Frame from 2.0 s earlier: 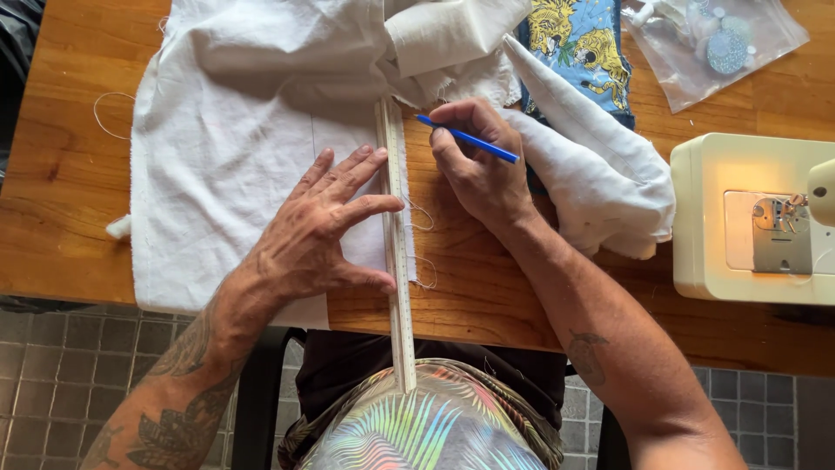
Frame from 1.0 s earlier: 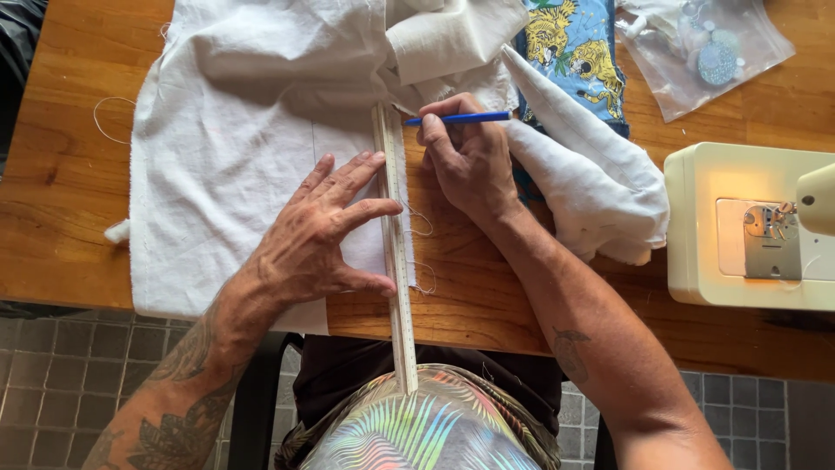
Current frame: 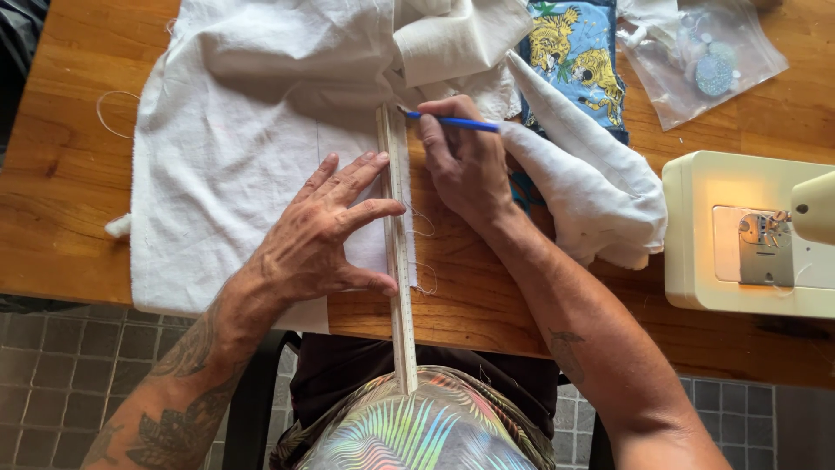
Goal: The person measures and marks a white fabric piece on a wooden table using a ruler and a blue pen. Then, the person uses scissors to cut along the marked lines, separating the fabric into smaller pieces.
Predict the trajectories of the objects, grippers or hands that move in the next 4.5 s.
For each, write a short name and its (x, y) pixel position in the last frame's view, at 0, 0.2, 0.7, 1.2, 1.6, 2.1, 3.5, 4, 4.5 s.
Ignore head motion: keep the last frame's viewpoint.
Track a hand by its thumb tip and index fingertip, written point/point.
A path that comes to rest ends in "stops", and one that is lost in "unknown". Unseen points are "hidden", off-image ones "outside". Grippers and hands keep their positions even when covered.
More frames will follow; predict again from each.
white triangular ruler: (397, 249) (396, 253) (416, 250) (430, 255) (382, 264) (374, 252) (358, 241) (360, 210) (121, 145)
blue pen: (451, 121) (454, 139) (436, 246) (470, 265) (447, 277) (465, 285) (362, 252) (537, 125) (666, 76)
white fabric piece with pen marks: (270, 159) (270, 159) (283, 162) (291, 213) (285, 182) stops
left hand: (399, 293)/(403, 207) (387, 273)/(367, 181) (394, 282)/(378, 289) (359, 408)/(339, 408) (298, 267)/(276, 222) (284, 256)/(281, 242) (279, 251)/(282, 241) (232, 250)/(223, 237) (65, 246)/(43, 247)
right hand: (426, 118)/(425, 114) (438, 137)/(426, 117) (418, 257)/(422, 254) (444, 258)/(454, 271) (423, 276)/(429, 290) (419, 272)/(436, 278) (331, 250)/(331, 248) (515, 143)/(548, 155) (650, 120)/(669, 122)

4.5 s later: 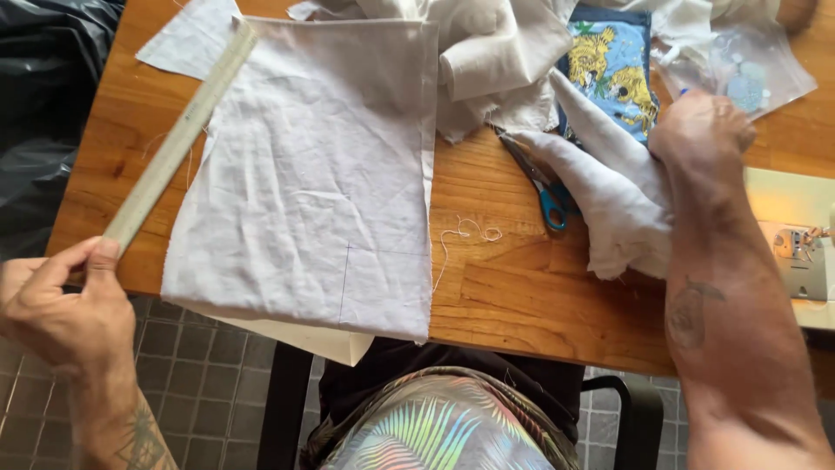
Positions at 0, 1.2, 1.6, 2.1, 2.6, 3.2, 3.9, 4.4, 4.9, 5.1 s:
white triangular ruler: (174, 148) (195, 191) stops
blue pen: (684, 94) (667, 141) stops
white fabric piece with pen marks: (317, 185) (345, 220) (362, 138) (373, 171) (388, 210) (396, 229) stops
teal-handled scissors: (541, 187) (534, 226) (524, 314) (479, 383) (449, 409) (461, 414) (472, 401) (464, 391) (460, 384) (459, 386)
left hand: (114, 241)/(95, 241) (293, 128)/(278, 128) outside (297, 259)/(219, 239) (310, 303)/(320, 307) (396, 373)/(395, 368) (450, 348)/(442, 360) (441, 350)/(437, 361) (441, 350)/(446, 353) (440, 350)/(444, 352)
right hand: (669, 135)/(687, 138) (536, 262)/(537, 242) (561, 360)/(537, 311) (498, 424)/(486, 384) (455, 457)/(443, 417) (474, 467)/(457, 423) (480, 457)/(455, 407) (474, 441)/(446, 396) (469, 433)/(445, 394) (466, 435)/(444, 395)

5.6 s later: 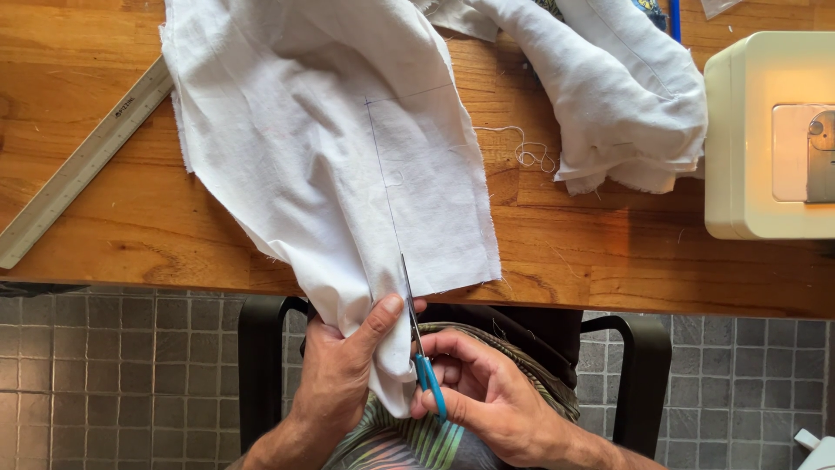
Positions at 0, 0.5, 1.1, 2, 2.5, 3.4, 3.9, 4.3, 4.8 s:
white fabric piece with pen marks: (339, 163) (341, 165) (339, 170) (338, 176) (341, 177) (342, 188) stops
teal-handled scissors: (417, 345) (416, 337) (414, 337) (401, 335) (400, 333) (400, 355) (398, 344) (398, 340) (399, 335)
left hand: (398, 301)/(406, 298) (397, 306)/(412, 312) (397, 312)/(411, 318) (388, 322)/(395, 310) (385, 327)/(390, 318) (371, 337)/(394, 312) (374, 337)/(398, 316) (376, 344)/(394, 312) (376, 347)/(382, 304)
right hand: (425, 399)/(410, 356) (428, 390)/(406, 349) (422, 388)/(405, 346) (406, 385)/(391, 341) (404, 383)/(391, 337) (407, 407)/(393, 365) (404, 392)/(390, 355) (403, 390)/(389, 349) (406, 386)/(391, 344)

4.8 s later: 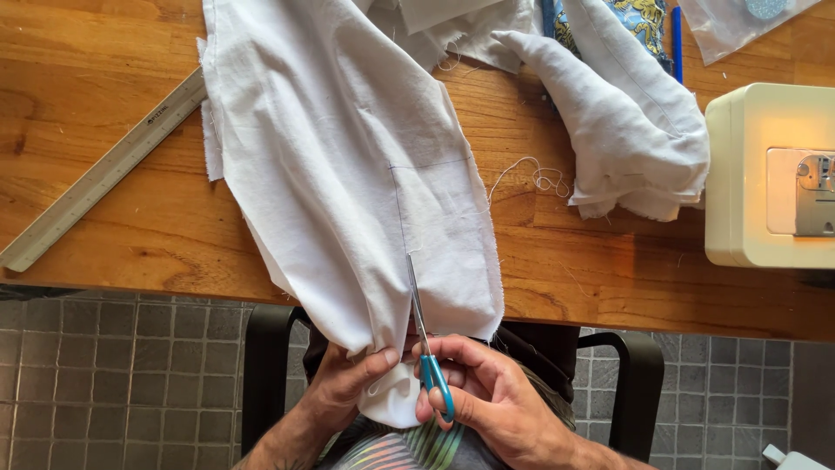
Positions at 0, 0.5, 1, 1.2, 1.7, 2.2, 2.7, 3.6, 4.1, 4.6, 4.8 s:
white fabric piece with pen marks: (361, 200) (362, 204) (358, 182) (363, 186) (355, 183) (360, 180) (351, 183) (352, 174) stops
teal-handled scissors: (424, 345) (422, 337) (421, 324) (424, 316) (430, 299) (427, 289) (422, 283) (420, 251) (420, 243) (424, 234) (422, 234)
left hand: (393, 356)/(395, 314) (395, 358)/(389, 316) (397, 353)/(405, 322) (398, 353)/(411, 323) (395, 361)/(422, 314) (397, 358)/(416, 324) (392, 365)/(422, 330) stops
right hand: (433, 395)/(414, 353) (429, 388)/(412, 345) (425, 373)/(411, 329) (428, 364)/(412, 322) (437, 347)/(419, 306) (431, 336)/(413, 298) (427, 328)/(412, 290) (427, 295)/(413, 260) (428, 287)/(411, 250) (430, 277)/(420, 239) (429, 279)/(417, 241)

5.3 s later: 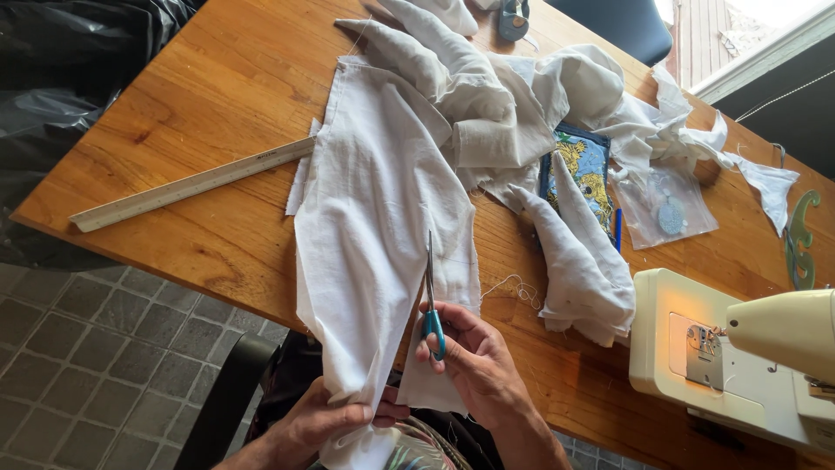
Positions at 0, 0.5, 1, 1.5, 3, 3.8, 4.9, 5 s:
white fabric piece with pen marks: (381, 244) (381, 242) (369, 257) (379, 214) (419, 281) (404, 262) (445, 291) (447, 290)
teal-handled scissors: (431, 303) (431, 294) (459, 343) (457, 283) (520, 337) (533, 315) outside outside
left hand: (370, 414)/(398, 395) (368, 418)/(395, 397) (325, 391)/(345, 379) (341, 269)/(298, 214) (359, 388)/(348, 360) (421, 308)/(419, 297) (403, 391)/(438, 362) (404, 391)/(428, 380)
right hand: (432, 338)/(423, 307) (434, 330)/(423, 301) (484, 376)/(453, 356) (468, 319)/(465, 292) (505, 357)/(507, 333) (519, 351)/(521, 314) outside outside

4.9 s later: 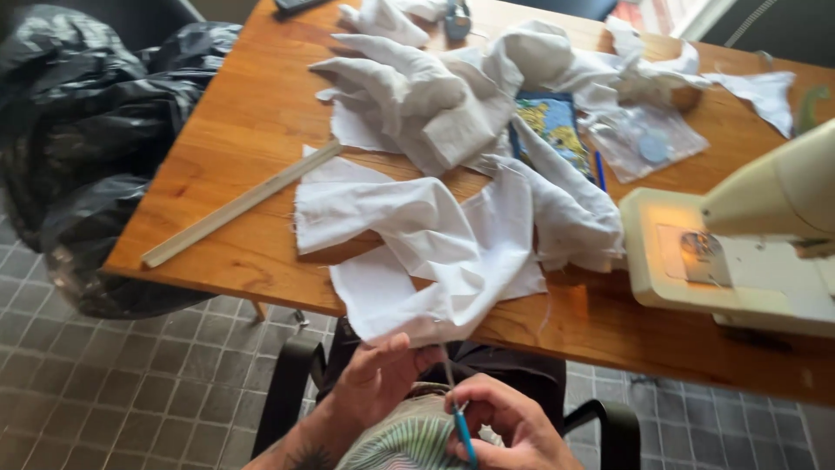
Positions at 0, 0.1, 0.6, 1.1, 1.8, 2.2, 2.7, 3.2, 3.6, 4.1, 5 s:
teal-handled scissors: (455, 402) (452, 407) (443, 403) (516, 305) (480, 290) (460, 334) (437, 369) (420, 370) (430, 358) (449, 352) (443, 370)
left hand: (404, 335)/(435, 311) (405, 336)/(426, 326) (409, 312)/(423, 293) (403, 297)/(401, 285) (414, 273)/(420, 280) (415, 295)/(426, 304) (425, 303)/(427, 300) (423, 301)/(430, 313) (418, 301)/(435, 309) (406, 295)/(434, 313) (424, 310)/(426, 298)
right hand: (451, 443)/(447, 405) (450, 453)/(446, 415) (439, 445)/(435, 407) (510, 348)/(506, 314) (482, 310)/(480, 272) (459, 375)/(454, 334) (445, 411)/(435, 356) (428, 413)/(419, 361) (435, 399)/(433, 346) (437, 394)/(443, 341) (431, 421)/(434, 363)

